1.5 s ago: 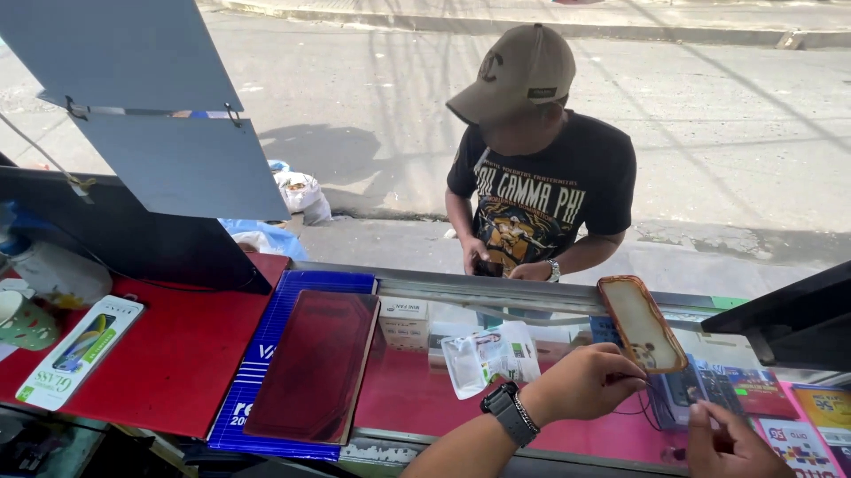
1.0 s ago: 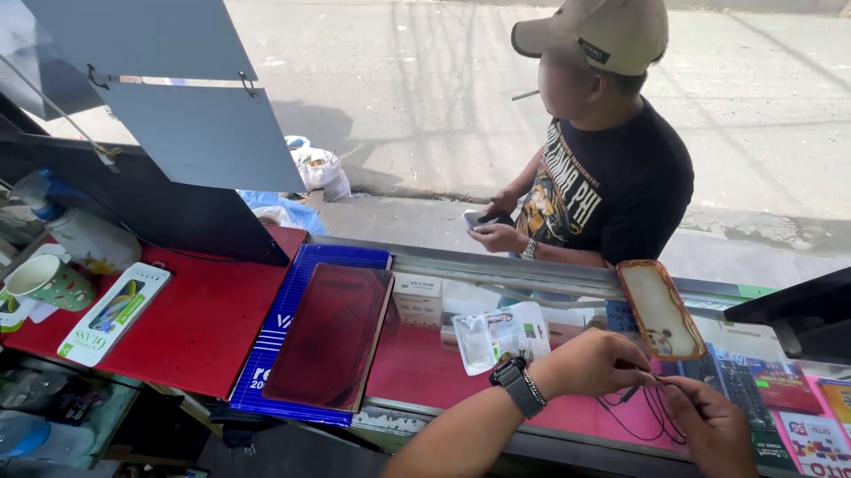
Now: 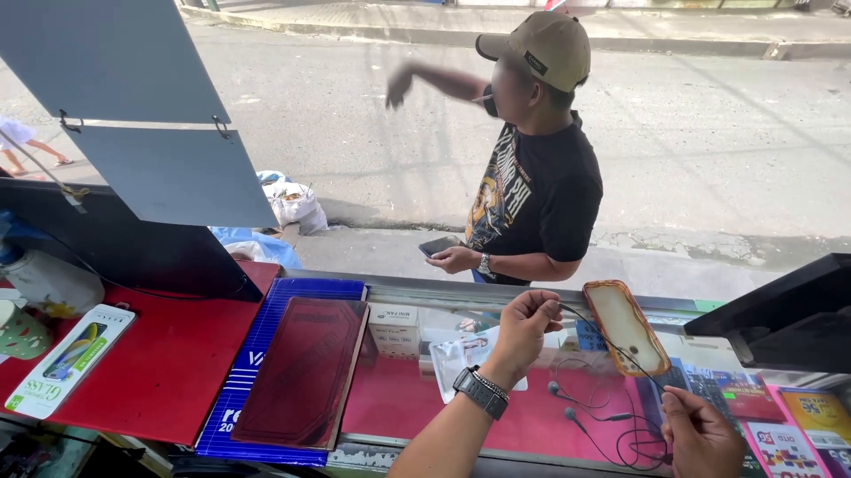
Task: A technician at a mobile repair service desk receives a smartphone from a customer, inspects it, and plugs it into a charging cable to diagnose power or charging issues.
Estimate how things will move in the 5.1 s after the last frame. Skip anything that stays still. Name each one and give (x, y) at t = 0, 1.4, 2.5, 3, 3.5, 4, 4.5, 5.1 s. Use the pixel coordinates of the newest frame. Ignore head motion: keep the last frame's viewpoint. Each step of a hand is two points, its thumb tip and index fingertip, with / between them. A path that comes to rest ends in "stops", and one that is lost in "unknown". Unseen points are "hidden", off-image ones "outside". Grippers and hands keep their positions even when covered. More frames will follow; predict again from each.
left hand: (555, 303)/(560, 302) (594, 342)/(594, 349) (586, 341)/(589, 345) (593, 348)/(591, 360) (602, 358)/(600, 368) (607, 359)/(603, 371) (600, 353)/(597, 365) (598, 351)/(596, 361)
right hand: (669, 396)/(667, 390) (719, 368)/(709, 365) (685, 378)/(686, 376) (695, 374)/(697, 382) (697, 371)/(698, 377) (696, 369)/(694, 375) (702, 367)/(696, 366) (705, 363)/(693, 362)

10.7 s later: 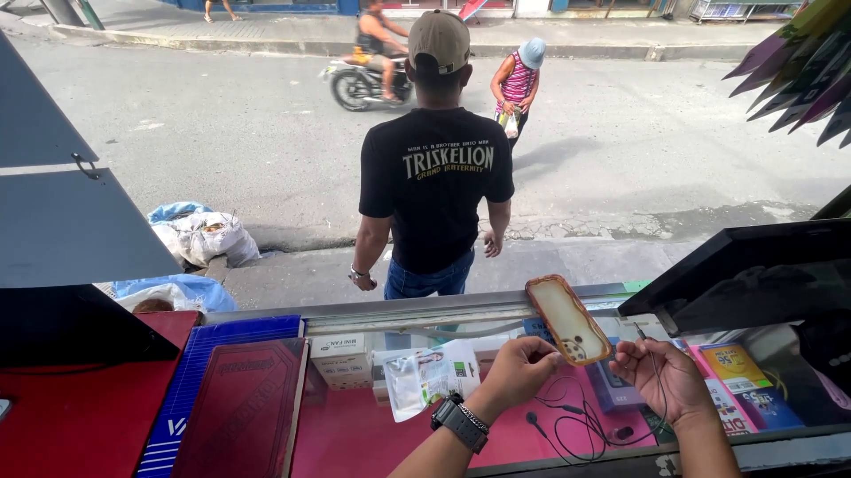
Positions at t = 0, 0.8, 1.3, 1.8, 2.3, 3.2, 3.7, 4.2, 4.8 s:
toast-shaped phone case: (568, 320) (568, 320) (568, 320) (568, 320) (568, 320) (566, 329) (577, 332) (595, 340) (595, 340)
left hand: (564, 354)/(559, 365) (563, 372)/(559, 364) (577, 398)/(571, 363) (566, 378)/(576, 369) (566, 377)/(570, 367) (573, 392)/(575, 364) (572, 392)/(580, 369) (576, 397)/(575, 372) (587, 408)/(589, 377)
right hand: (645, 342)/(645, 351) (642, 343)/(637, 347) (643, 343)/(638, 349) (642, 343)/(640, 351) (643, 345)/(641, 352) (639, 348)/(639, 351) (643, 349)/(645, 350) (652, 350)/(650, 352) (669, 348)/(659, 344)

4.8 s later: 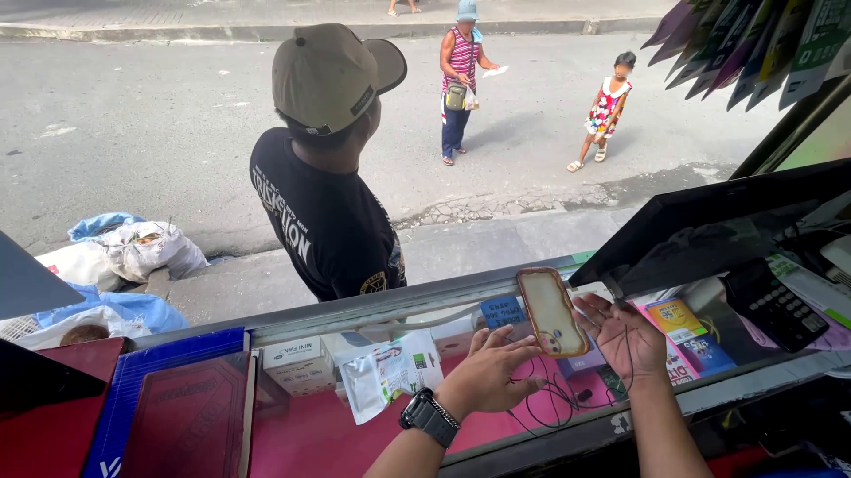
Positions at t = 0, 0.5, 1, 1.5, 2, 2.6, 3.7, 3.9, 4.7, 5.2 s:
left hand: (544, 380)/(545, 349) (544, 385)/(541, 350) (543, 386)/(540, 350) (540, 384)/(533, 364) (537, 381)/(529, 369) (537, 380)/(528, 367) (538, 381)/(527, 370) (538, 381)/(529, 366) stops
right hand: (615, 311)/(607, 309) (627, 308)/(609, 291) (621, 309)/(614, 309) (636, 307)/(632, 303) (625, 303)/(621, 299) (621, 303)/(619, 304) (618, 304)/(618, 306) (618, 305)/(619, 305) (604, 311)/(605, 310) (605, 309)/(604, 309)

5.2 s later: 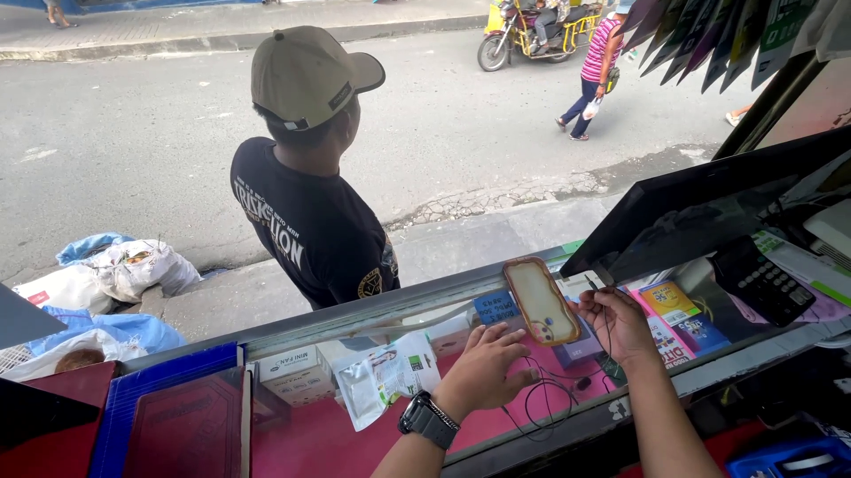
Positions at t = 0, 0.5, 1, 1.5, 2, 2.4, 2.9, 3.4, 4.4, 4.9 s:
black wired earphones: (551, 396) (548, 397) (549, 393) (546, 389) (536, 378) (536, 373) (534, 373) (536, 377) hidden hidden
left hand: (537, 373)/(529, 358) (535, 373)/(528, 358) (538, 383)/(526, 361) (525, 376)/(516, 369) (512, 353)/(507, 348) (512, 349)/(513, 357) (511, 341)/(512, 347) (509, 351)/(511, 356) (495, 348)/(499, 355) (496, 345)/(503, 347)

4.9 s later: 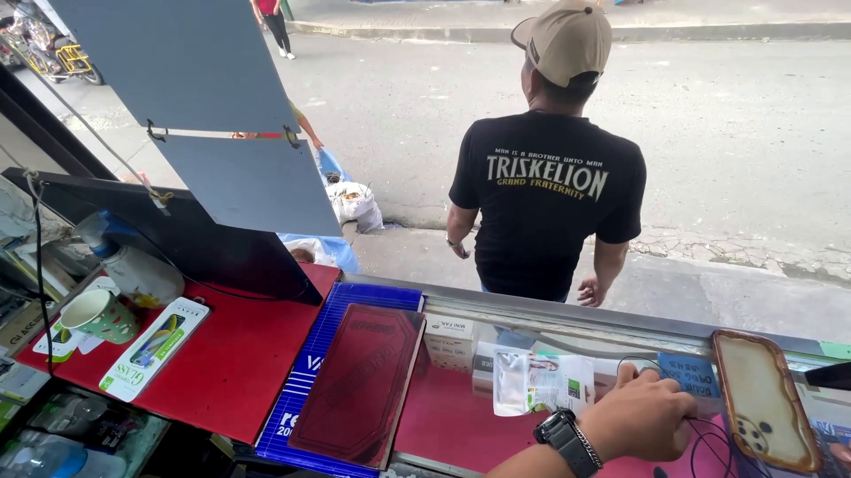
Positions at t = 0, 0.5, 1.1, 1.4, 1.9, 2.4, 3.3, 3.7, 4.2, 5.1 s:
black wired earphones: hidden (708, 451) (708, 477) stops
left hand: (678, 421)/(684, 427) (680, 422)/(696, 420) (682, 429)/(688, 439) (683, 430)/(690, 436) (692, 432)/(694, 435) (693, 437)/(693, 439) (699, 443)/(702, 435) (690, 439)/(701, 433) (693, 443)/(671, 439) (702, 452)/(672, 445)

